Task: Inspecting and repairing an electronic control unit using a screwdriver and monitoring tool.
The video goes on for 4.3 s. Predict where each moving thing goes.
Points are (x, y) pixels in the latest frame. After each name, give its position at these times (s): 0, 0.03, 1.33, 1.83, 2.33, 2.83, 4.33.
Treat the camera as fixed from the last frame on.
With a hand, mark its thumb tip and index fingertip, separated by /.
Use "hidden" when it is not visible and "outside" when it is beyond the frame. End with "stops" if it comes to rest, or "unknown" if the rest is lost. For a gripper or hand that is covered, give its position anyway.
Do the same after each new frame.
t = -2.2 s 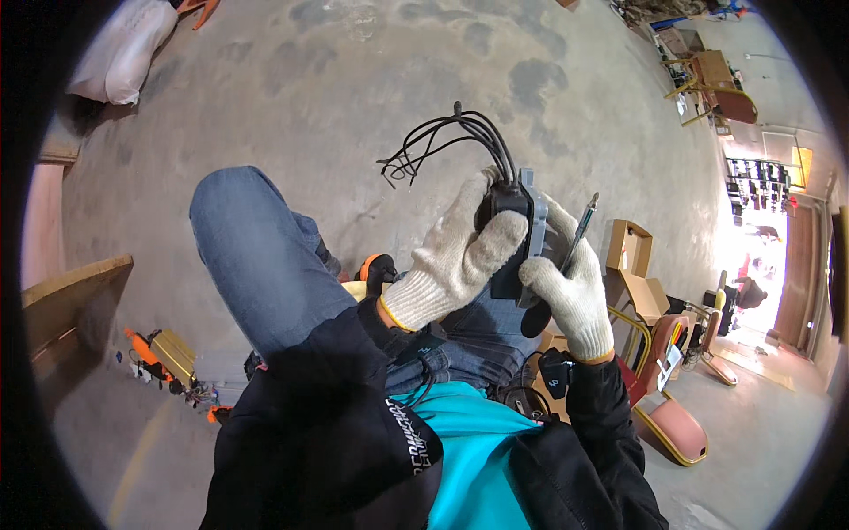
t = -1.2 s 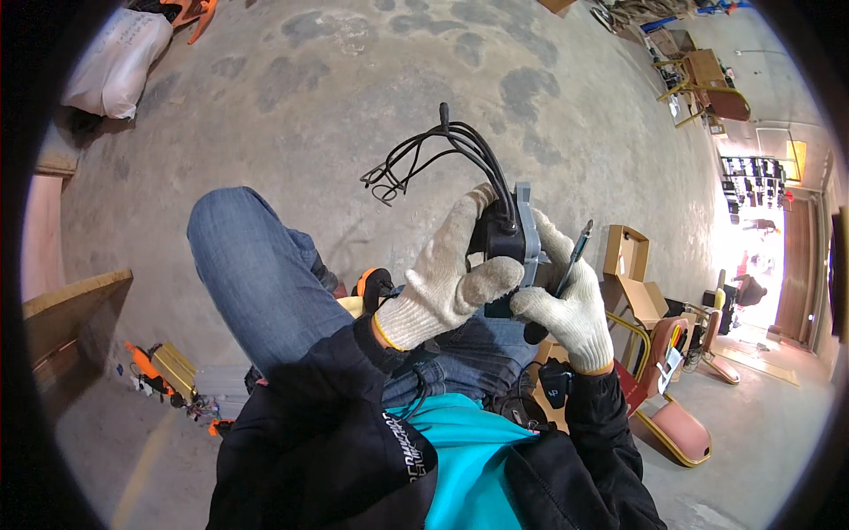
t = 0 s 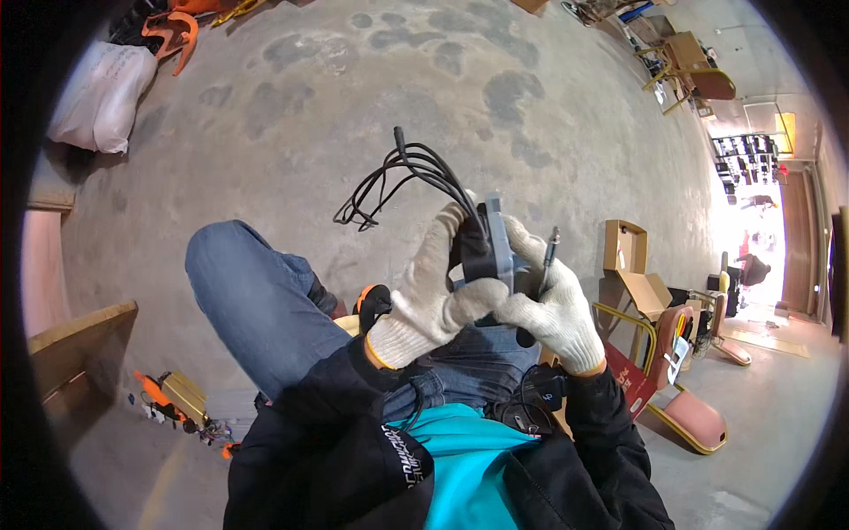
grey and black control unit with cables: (486, 254) (487, 250) (472, 259) (466, 260) (463, 263) (464, 271) (449, 283)
screwdriver with black and red handle: (543, 284) (544, 282) hidden (509, 284) (509, 282) (511, 284) (493, 264)
left hand: (501, 300)/(469, 204) (498, 291)/(470, 201) (453, 239)/(470, 212) (444, 235)/(463, 204) (448, 223)/(474, 221) (448, 227)/(460, 225) (441, 233)/(438, 228)
right hand: (491, 309)/(508, 225) (495, 303)/(512, 221) (477, 318)/(491, 242) (470, 315)/(487, 233) (482, 302)/(488, 237) (490, 295)/(483, 246) (466, 269)/(470, 259)

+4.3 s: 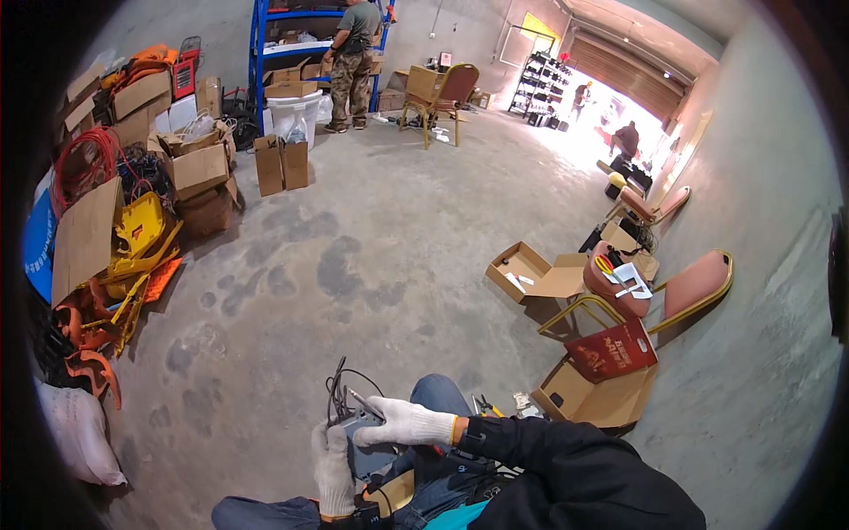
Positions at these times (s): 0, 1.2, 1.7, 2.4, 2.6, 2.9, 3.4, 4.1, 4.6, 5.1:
grey and black control unit with cables: (367, 448) (366, 444) (354, 425) (344, 428) (338, 433) (346, 422) (343, 426) (334, 436) (308, 427) (311, 434)
screwdriver with black and red handle: (379, 416) (385, 406) (386, 406) (383, 426) (377, 432) (390, 422) (391, 425) (379, 428) (360, 410) (355, 429)
left hand: (332, 427)/(339, 421) (344, 430)/(344, 419) (359, 436)/(356, 423) (351, 435)/(343, 419) (343, 440)/(338, 426) (338, 424)/(336, 409) (331, 430)/(330, 411) (334, 452)/(341, 421) (315, 451)/(306, 424) (307, 441)/(311, 428)
right hand: (357, 437)/(370, 422) (356, 412)/(365, 415) (357, 412)/(368, 414) (366, 446)/(376, 431) (361, 450)/(365, 435) (369, 439)/(374, 432) (369, 443)/(367, 429) (357, 443)/(371, 448) (337, 435)/(345, 430) (335, 441)/(346, 449)

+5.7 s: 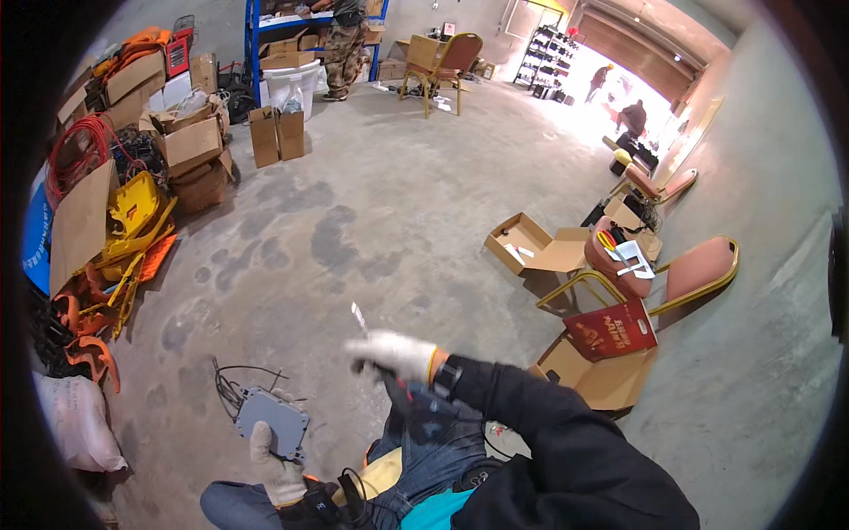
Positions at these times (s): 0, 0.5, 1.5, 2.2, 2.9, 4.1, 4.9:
grey and black control unit with cables: (273, 421) (250, 410) (265, 407) (305, 471) (281, 394) (319, 421) (322, 431)
screwdriver with black and red handle: (373, 347) (389, 320) (393, 361) (389, 373) (317, 339) (336, 366) (334, 376)
left hand: (261, 425)/(259, 394) (237, 413)/(234, 391) (260, 403)/(276, 405) (288, 465)/(317, 475) (287, 393)/(286, 388) (336, 427)/(323, 408) (337, 439)/(330, 421)
right hand: (346, 351)/(352, 363) (369, 304)/(370, 319) (384, 371)/(390, 372) (382, 382)/(390, 381) (302, 342)/(304, 346) (341, 398)/(324, 387) (337, 413)/(320, 397)

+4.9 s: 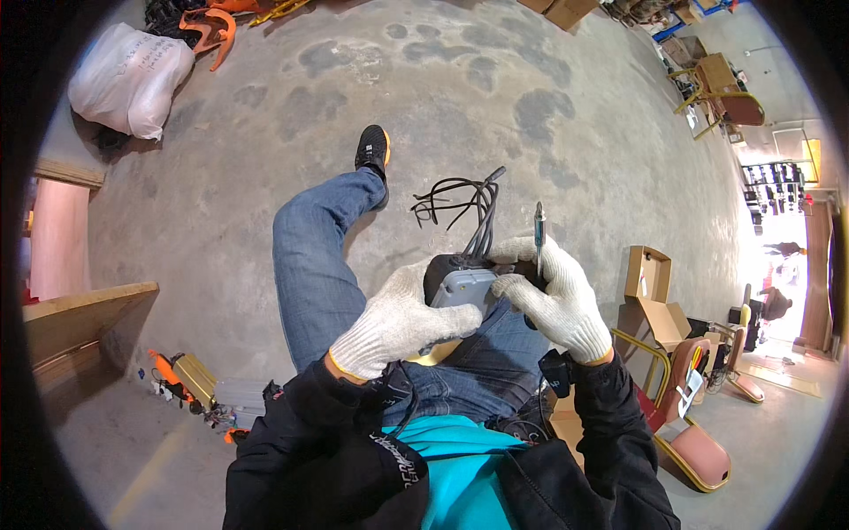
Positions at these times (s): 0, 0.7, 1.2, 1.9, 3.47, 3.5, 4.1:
grey and black control unit with cables: (462, 288) (444, 300) (443, 304) (431, 292) (423, 282) (424, 283) (416, 288)
screwdriver with black and red handle: (539, 258) (493, 269) (497, 264) (477, 255) (471, 248) (471, 248) (473, 257)
left hand: (475, 314)/(472, 282) (456, 314)/(461, 278) (448, 303)/(454, 275) (437, 289)/(447, 268) (424, 271)/(435, 257) (425, 272)/(436, 257) (420, 276)/(434, 260)
right hand: (500, 291)/(499, 258) (473, 281)/(463, 264) (471, 279)/(465, 286) (449, 268)/(449, 275) (447, 258)/(441, 243) (447, 258)/(442, 242) (447, 259)/(454, 254)

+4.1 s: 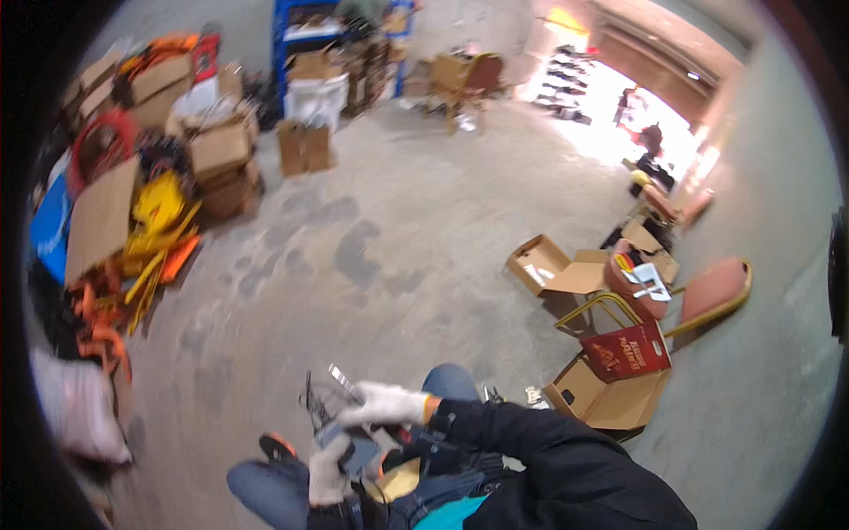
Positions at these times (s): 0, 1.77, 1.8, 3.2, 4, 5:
grey and black control unit with cables: (350, 447) (331, 417) stops
screwdriver with black and red handle: (363, 401) (386, 401) (386, 401) (386, 401) (384, 392) (386, 393)
left hand: (346, 439)/(350, 422) (339, 416)/(326, 408) (340, 416)/(326, 408) (340, 416)/(324, 407) stops
right hand: (346, 417)/(355, 409) (415, 414)/(402, 390) (415, 413)/(402, 390) (421, 409)/(403, 382) (418, 391)/(420, 359) (419, 394)/(425, 363)

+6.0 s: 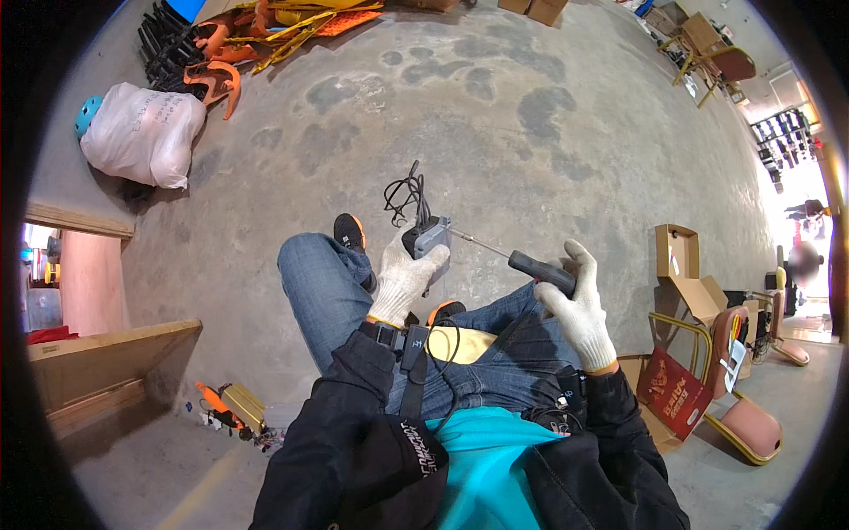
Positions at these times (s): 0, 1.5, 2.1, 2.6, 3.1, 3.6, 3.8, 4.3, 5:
left hand: (442, 251)/(426, 228) (446, 249)/(436, 226) (428, 252)/(422, 231) (428, 254)/(421, 232) (423, 252)/(418, 233) (428, 255)/(421, 233) (427, 257)/(420, 236) (442, 256)/(430, 233) (444, 256)/(432, 232)
right hand: (542, 284)/(567, 251) (545, 287)/(566, 249) (528, 278)/(549, 247) (528, 278)/(550, 247) (525, 280)/(550, 246) (532, 279)/(551, 249) (527, 288)/(543, 261) (543, 285)/(559, 252) (549, 281)/(564, 253)

